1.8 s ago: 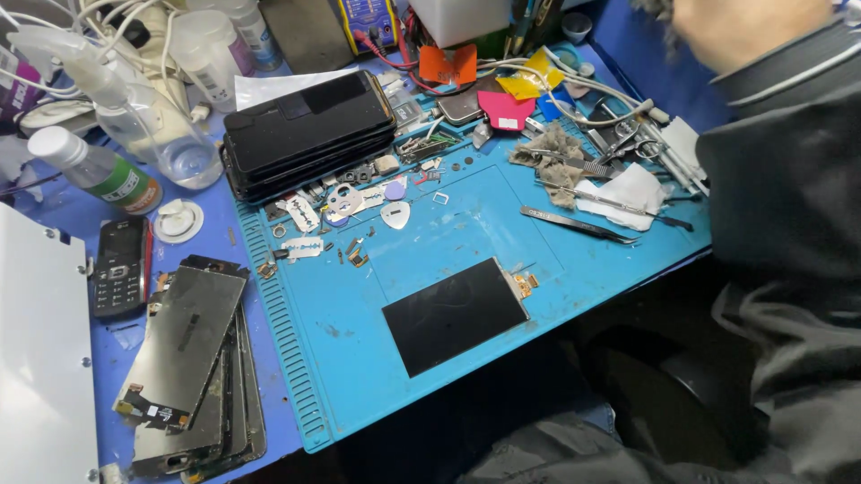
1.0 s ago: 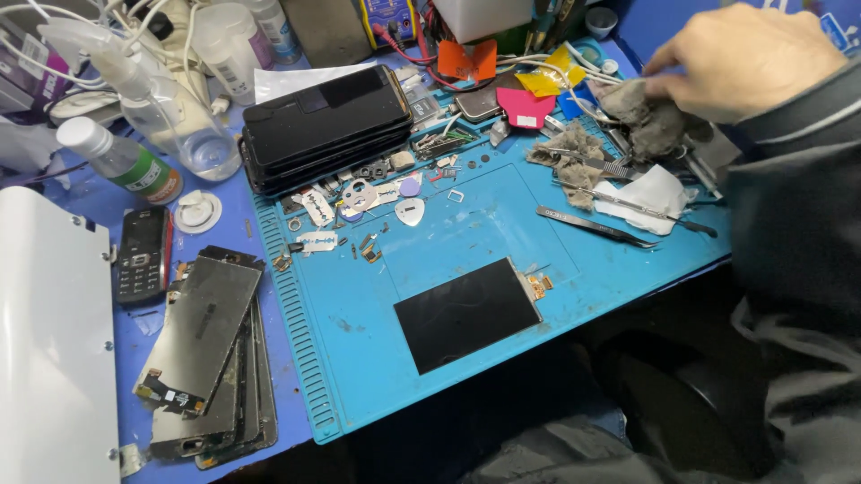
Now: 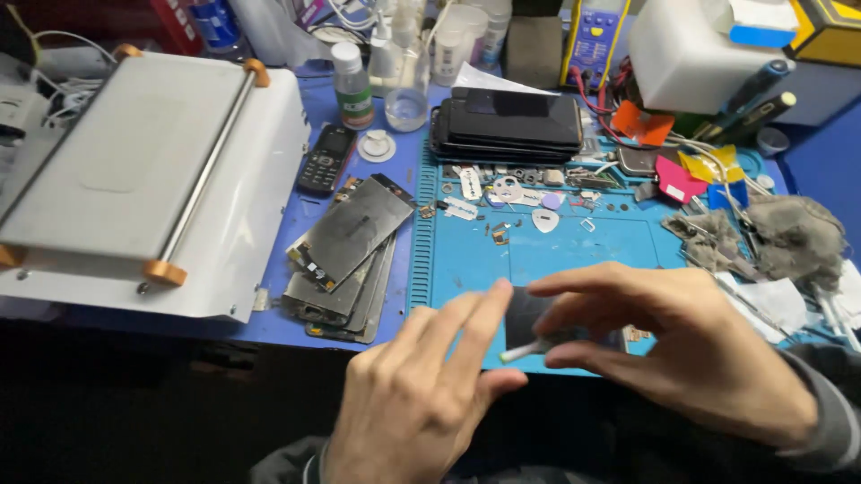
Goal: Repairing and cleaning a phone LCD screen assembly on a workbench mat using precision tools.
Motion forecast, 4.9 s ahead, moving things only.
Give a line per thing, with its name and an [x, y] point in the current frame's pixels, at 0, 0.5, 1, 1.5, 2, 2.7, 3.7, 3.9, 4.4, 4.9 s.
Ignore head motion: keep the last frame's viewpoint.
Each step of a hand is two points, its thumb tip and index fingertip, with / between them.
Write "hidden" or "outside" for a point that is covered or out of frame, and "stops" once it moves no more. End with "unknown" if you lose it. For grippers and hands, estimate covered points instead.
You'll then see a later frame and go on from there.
black LCD screen with orange flex cable: [558, 320] [558, 320] [558, 320] [558, 320] [558, 320] [558, 320] [545, 340] [542, 344] [547, 347] [525, 329]
short white and green toothbrush: [543, 346] [282, 258] [215, 271] [288, 301] [326, 318] [382, 289] [720, 368] [728, 355] [708, 345] [685, 315]
clear plastic spray bottle: [406, 83] [406, 83] [427, 87] [497, 339] [419, 114] [395, 100] stops
left hand: [522, 379]/[496, 297] [274, 290]/[269, 272] [218, 302]/[217, 281] [285, 336]/[276, 311] [316, 337]/[315, 323] [366, 310]/[342, 306] [582, 375]/[579, 263] [578, 369]/[583, 256] [584, 373]/[608, 277] [605, 363]/[576, 258]
right hand: [564, 368]/[539, 292] [365, 22]/outside [371, 19]/[374, 16] [385, 363]/[395, 319] [372, 34]/[370, 36] [431, 173]/[406, 139] [724, 384]/[739, 379] [729, 373]/[747, 368] [715, 362]/[728, 353] [695, 332]/[702, 319]

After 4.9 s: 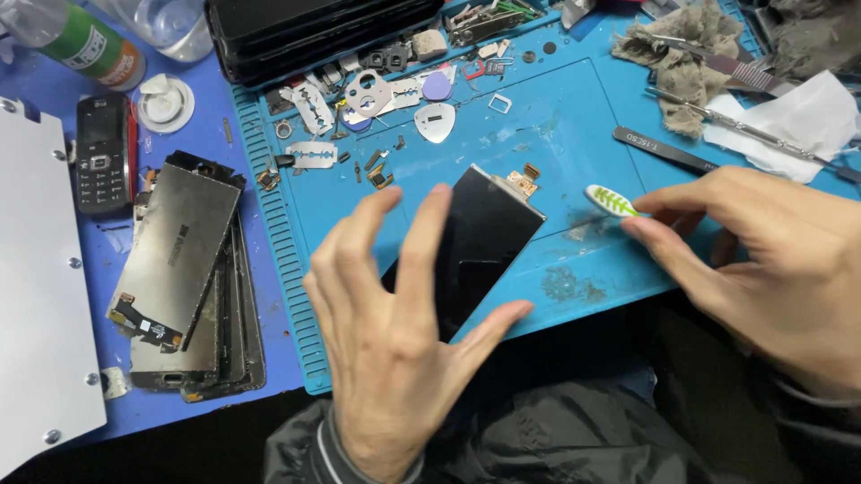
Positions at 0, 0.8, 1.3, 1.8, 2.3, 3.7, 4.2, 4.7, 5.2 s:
black LCD screen with orange flex cable: [465, 251] [485, 238] [492, 234] [494, 242] [468, 265] [453, 252] stops
short white and green toothbrush: [623, 207] [548, 210] [520, 186] [619, 194] [545, 190] [539, 192] [553, 198] [544, 191] [521, 180]
left hand: [529, 307]/[444, 192] [538, 234]/[438, 118] [538, 235]/[457, 132] [542, 235]/[476, 142] [548, 249]/[472, 122] [541, 248]/[482, 118] [541, 246]/[490, 119] [543, 247]/[493, 126] [545, 247]/[500, 125]
right hand: [639, 226]/[646, 207] [569, 219]/[591, 215] [552, 201]/[567, 198] [641, 220]/[653, 213] [565, 199]/[589, 201] [565, 206]/[582, 194] [565, 210]/[583, 199] [559, 207]/[576, 195] [547, 194]/[564, 182]

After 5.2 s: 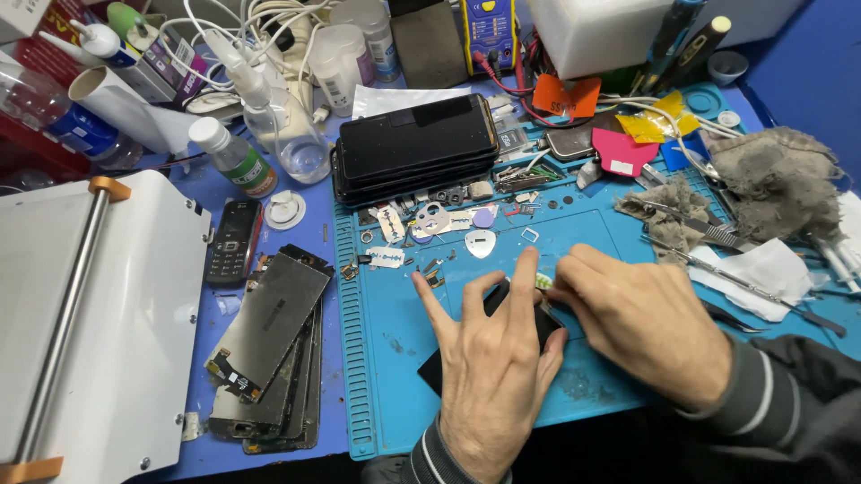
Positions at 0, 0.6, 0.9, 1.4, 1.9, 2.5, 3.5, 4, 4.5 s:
black LCD screen with orange flex cable: [491, 339] [488, 338] [486, 337] [484, 342] [503, 331] [510, 340] [476, 338] stops
short white and green toothbrush: [548, 285] [562, 294] [575, 303] [602, 300] [624, 265] [650, 268] [600, 269] stops
left hand: [566, 337]/[530, 245] [560, 337]/[526, 248] [558, 335]/[525, 250] [556, 339]/[532, 251] [543, 365]/[488, 256] [532, 387]/[508, 266] [504, 387]/[452, 282] [498, 383]/[461, 285] [502, 384]/[462, 286]
right hand: [568, 297]/[580, 289] [576, 305]/[591, 298] [595, 313]/[612, 304] [629, 323]/[638, 313] [643, 283]/[651, 274] [653, 295]/[660, 284] [639, 276]/[649, 267] [634, 281]/[646, 271] [637, 274]/[647, 265]

